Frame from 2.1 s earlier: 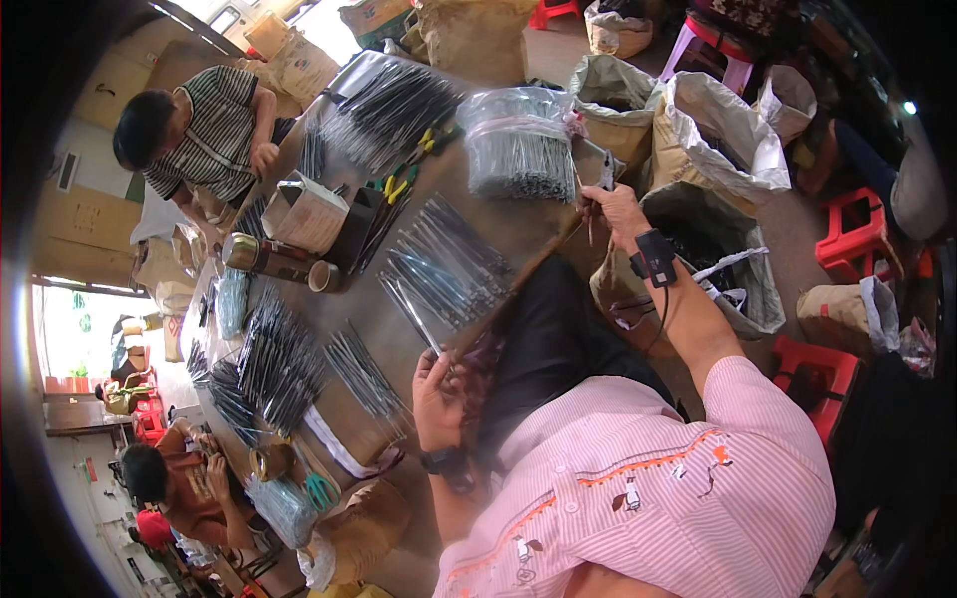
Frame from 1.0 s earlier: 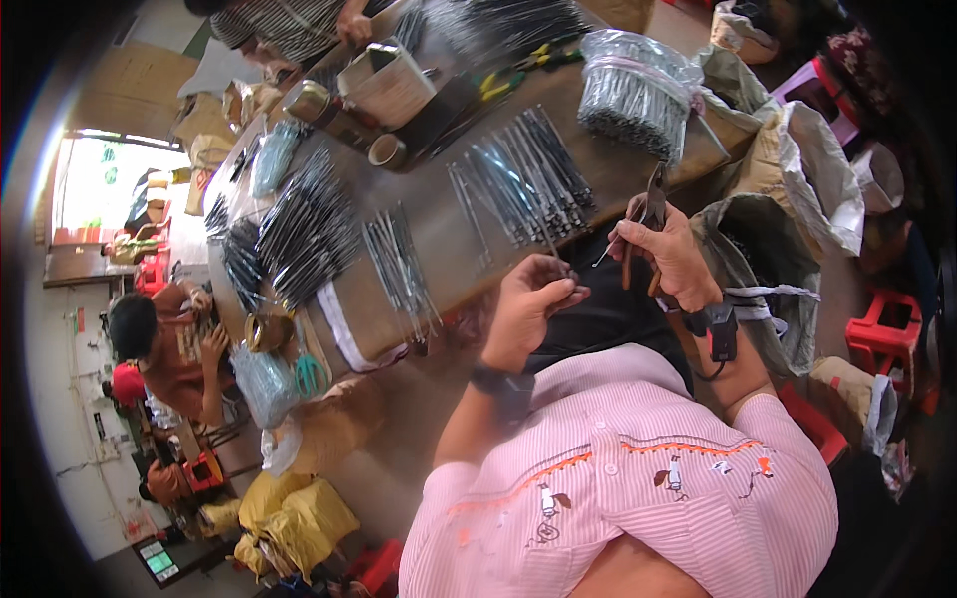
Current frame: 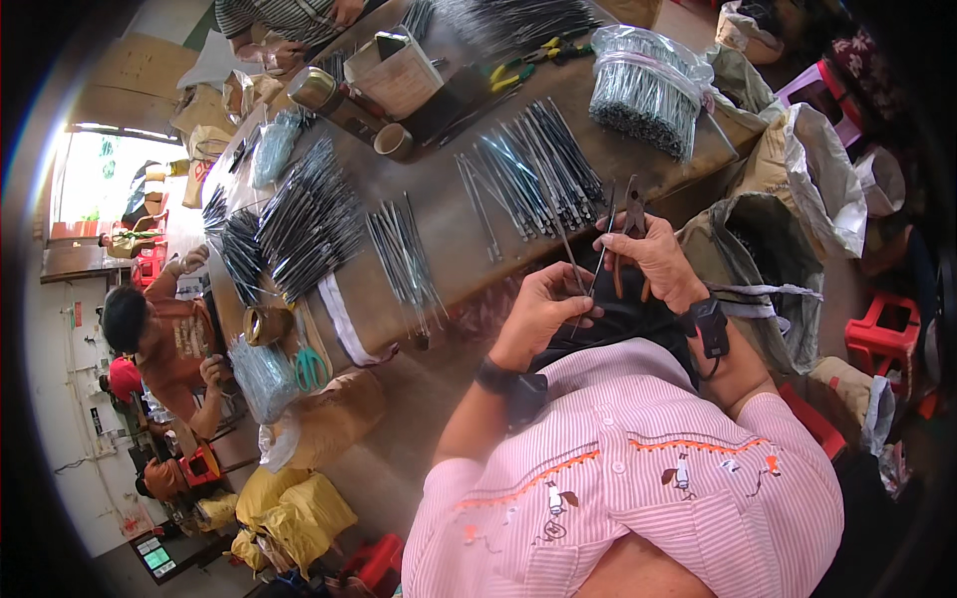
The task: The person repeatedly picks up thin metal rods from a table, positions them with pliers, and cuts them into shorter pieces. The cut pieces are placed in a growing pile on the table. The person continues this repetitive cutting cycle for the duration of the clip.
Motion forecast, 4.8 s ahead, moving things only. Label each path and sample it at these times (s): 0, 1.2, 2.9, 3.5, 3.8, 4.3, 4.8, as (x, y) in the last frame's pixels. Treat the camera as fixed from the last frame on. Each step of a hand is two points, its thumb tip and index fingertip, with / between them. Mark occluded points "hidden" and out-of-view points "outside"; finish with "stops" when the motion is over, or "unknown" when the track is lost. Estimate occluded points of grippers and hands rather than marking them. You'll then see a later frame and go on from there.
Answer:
pliers with orange handles: (632, 221) (622, 265) (611, 225) (718, 193) (709, 170) stops
metal rib rod: (568, 251) (630, 244) (402, 248) hidden hidden hidden hidden
thin metal wire: (603, 251) (605, 220) hidden hidden hidden hidden hidden
metal rib rod: (480, 205) (480, 205) (480, 205) (480, 205) (469, 197) (462, 213) (461, 213)
left hand: (591, 301)/(592, 278) (578, 258)/(582, 248) (419, 270)/(414, 268) (480, 240)/(457, 237) (484, 237)/(465, 229) (464, 243)/(463, 239) (457, 256)/(454, 248)
right hand: (608, 237)/(605, 228) (637, 301)/(613, 273) (628, 266)/(606, 244) (716, 200)/(701, 188) (693, 178)/(700, 171) (692, 174)/(704, 170) (709, 143)/(700, 142)

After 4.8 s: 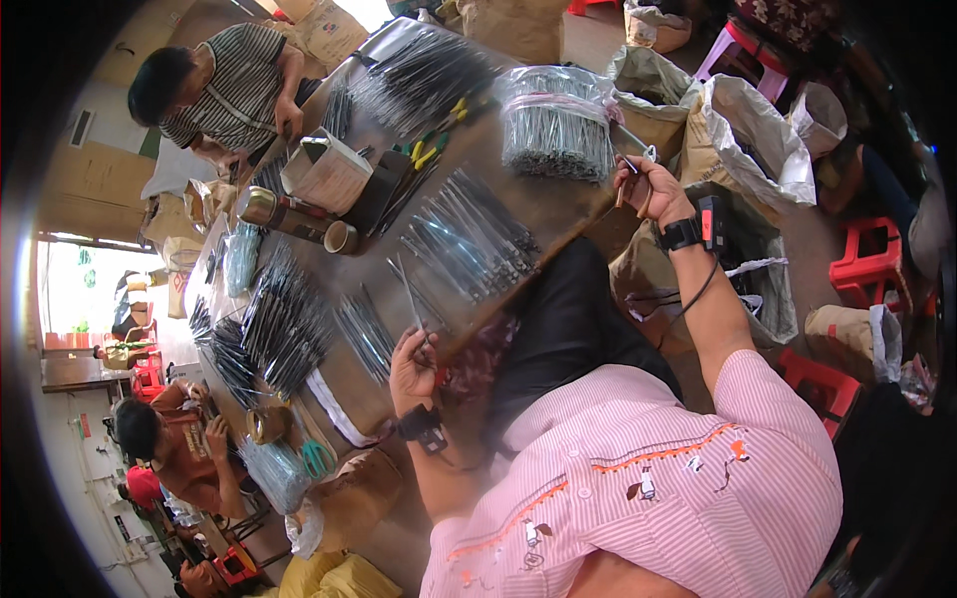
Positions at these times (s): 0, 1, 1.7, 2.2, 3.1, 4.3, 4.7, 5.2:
pliers with orange handles: (634, 182) (566, 249) (571, 238) (559, 251) (565, 295) (553, 292) (532, 284) (555, 281)
metal rib rod: (410, 295) (486, 300) (492, 313) (493, 270) (569, 316) (489, 318) (366, 307) hidden
thin metal wire: (624, 161) (532, 285) (531, 292) (532, 274) (535, 258) (518, 263) hidden hidden
left hand: (418, 332)/(415, 325) (521, 320)/(513, 311) (527, 330)/(519, 312) (518, 317)/(525, 315) (511, 310)/(511, 294) (505, 325)/(490, 309) (397, 350)/(393, 347) (434, 318)/(412, 316)
right hand: (627, 155)/(618, 158) (537, 274)/(540, 270) (540, 251)/(534, 240) (532, 277)/(534, 268) (592, 328)/(562, 305) (572, 309)/(566, 298) (556, 309)/(545, 300) (573, 308)/(554, 303)

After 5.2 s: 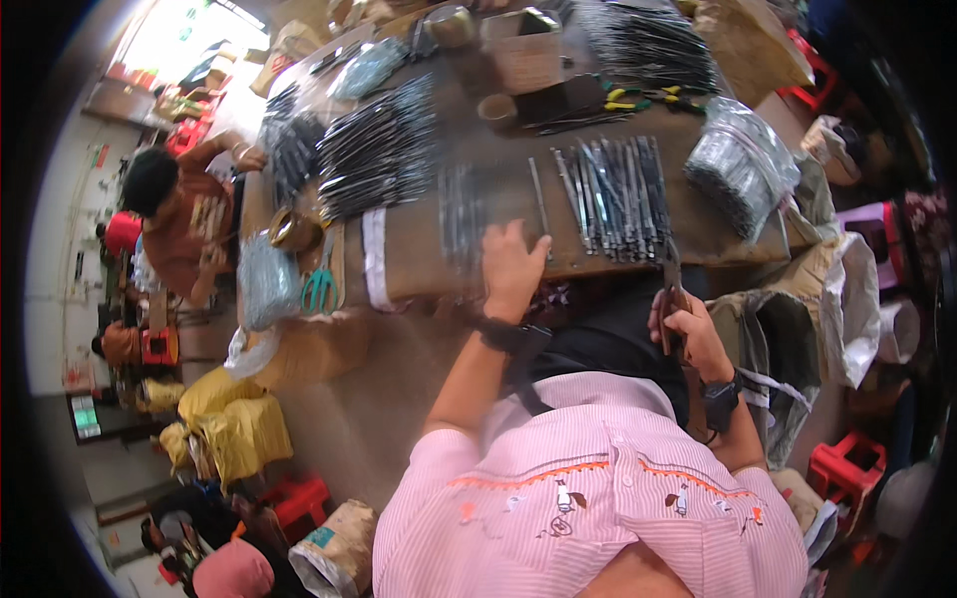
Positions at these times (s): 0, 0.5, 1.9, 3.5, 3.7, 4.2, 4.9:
pliers with orange handles: (671, 287) (756, 283) (748, 263) (691, 267) (694, 279) (669, 304) (666, 304)
metal rib rod: (540, 205) (535, 214) (631, 257) (629, 262) (613, 301) (685, 336) (688, 324)
thin metal wire: hidden hidden (748, 244) (668, 270) stops
left hand: (539, 240)/(519, 223) (521, 244)/(521, 233) (610, 289)/(612, 272) (634, 302)/(636, 298) (635, 296)/(634, 293) (636, 294)/(644, 285) (632, 294)/(637, 284)
right hand: (671, 319)/(657, 303) (763, 279)/(758, 265) (729, 262)/(727, 258) (659, 280)/(659, 272) (669, 277)/(661, 277) (670, 349)/(659, 316) (677, 337)/(670, 313)

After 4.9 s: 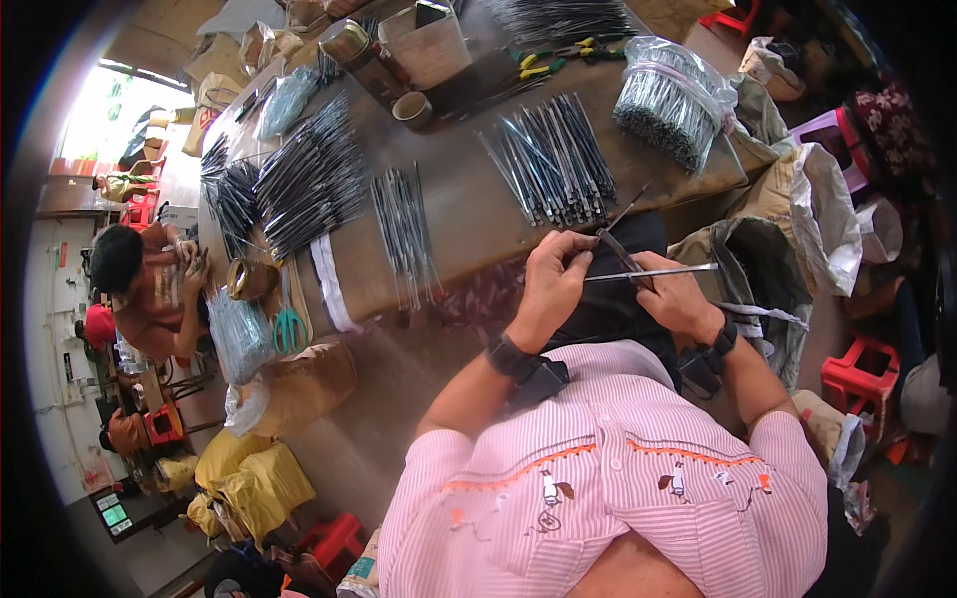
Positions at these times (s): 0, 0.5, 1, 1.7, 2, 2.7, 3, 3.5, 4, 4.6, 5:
pliers with orange handles: (625, 257) (627, 255) (608, 237) (650, 249) (728, 207) (734, 195) (729, 183) (716, 193) (667, 216) (634, 217) (659, 207)
metal rib rod: (650, 272) (589, 252) (448, 205) hidden hidden hidden hidden hidden hidden hidden hidden
metal rib rod: hidden hidden hidden (494, 171) (492, 183) (483, 216) (495, 201) (550, 247) (570, 230) (551, 226) (577, 230)
thin metal wire: hidden hidden hidden hidden hidden (711, 171) (721, 168) (710, 164) (622, 235) (621, 204) (614, 240)
left hand: (585, 256)/(588, 244) (588, 256)/(584, 246) (453, 242)/(439, 232) (520, 214)/(509, 205) (500, 223)/(505, 214) (483, 253)/(486, 244) (501, 251)/(504, 240) (550, 268)/(555, 254) (589, 266)/(587, 254) (578, 259)/(574, 248) (593, 282)/(600, 257)
right hand: (644, 288)/(632, 265) (645, 281)/(643, 271) (618, 268)/(610, 255) (654, 275)/(644, 270) (728, 216)/(718, 207) (712, 191)/(711, 188) (726, 164)/(719, 163) (693, 196)/(693, 193) (629, 227)/(631, 225) (600, 227)/(604, 214) (628, 220)/(626, 207)

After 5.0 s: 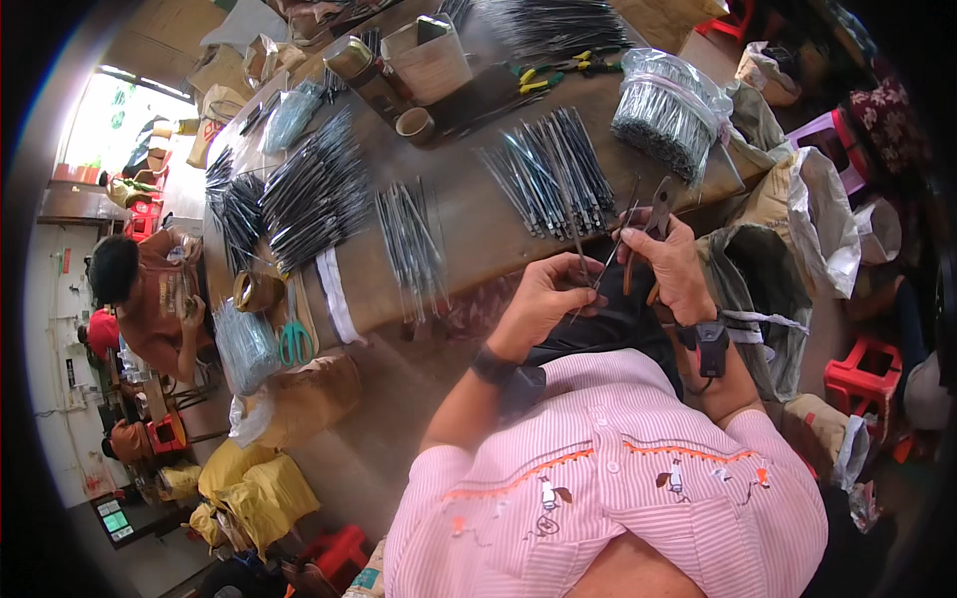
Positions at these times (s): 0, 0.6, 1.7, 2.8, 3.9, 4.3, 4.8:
pliers with orange handles: (656, 218) (641, 220) (622, 265) (611, 239) (689, 217) (698, 241) (705, 196)
metal rib rod: (577, 242) (572, 267) (645, 293) (427, 218) hidden hidden hidden
thin metal wire: (613, 251) (606, 254) (615, 225) hidden hidden hidden hidden
metal rib rod: hidden hidden hidden hidden (514, 197) (509, 186) (531, 229)
left hand: (594, 293)/(600, 269) (592, 262)/(591, 263) (580, 265)/(585, 254) (449, 259)/(448, 257) (514, 234)/(523, 223) (513, 220)/(509, 209) (522, 271)/(530, 260)
right hand: (627, 231)/(624, 219) (613, 238)/(612, 228) (643, 294)/(632, 274) (621, 271)/(605, 259) (695, 232)/(680, 226) (715, 212)/(706, 214) (682, 196)/(683, 199)

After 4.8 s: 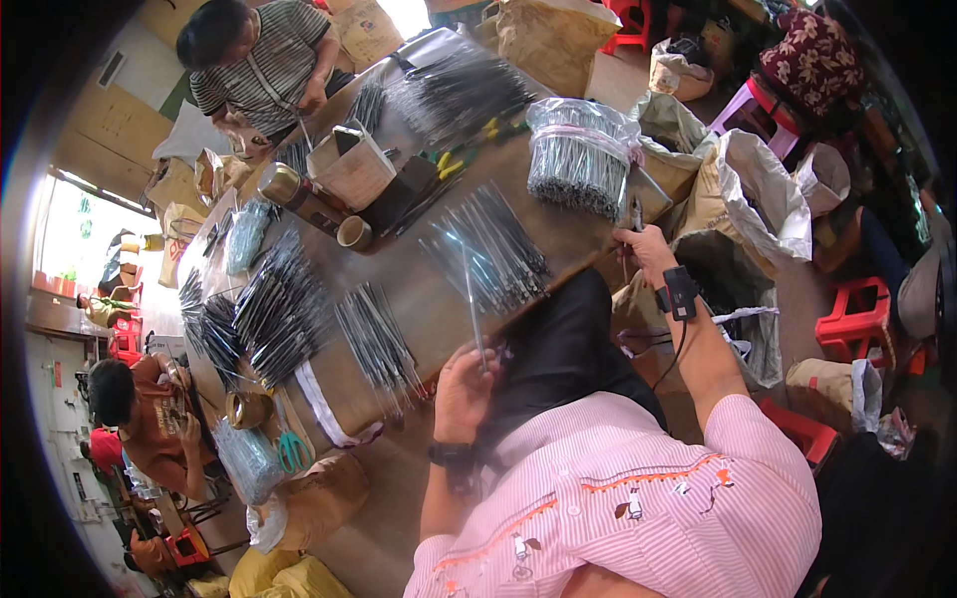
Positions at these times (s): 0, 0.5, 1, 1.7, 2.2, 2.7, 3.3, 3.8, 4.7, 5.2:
pliers with orange handles: (636, 224) (660, 229) (653, 221) (652, 227) (636, 271) (567, 284) (562, 274) (563, 292) (578, 310) (556, 328)
metal rib rod: (474, 311) (456, 298) (498, 302) (503, 302) (505, 301) (485, 316) (455, 312) (509, 326) (550, 337) (575, 339)
thin metal wire: hidden hidden hidden hidden (621, 226) (555, 277) (531, 296) (539, 328) (530, 310) (538, 293)
left hand: (475, 351)/(481, 339) (471, 356)/(473, 340) (504, 356)/(506, 345) (508, 355)/(512, 344) (511, 355)/(514, 344) (523, 351)/(517, 343) (512, 352)/(508, 341) (536, 371)/(537, 351) (527, 341)/(526, 327) (519, 339)/(518, 326)
right hand: (613, 232)/(616, 234) (653, 209)/(648, 213) (627, 223)/(630, 224) (634, 237)/(639, 238) (627, 251)/(620, 251) (545, 310)/(547, 301) (535, 295)/(535, 281) (544, 308)/(540, 305) (578, 317)/(560, 323) (587, 354)/(556, 323)

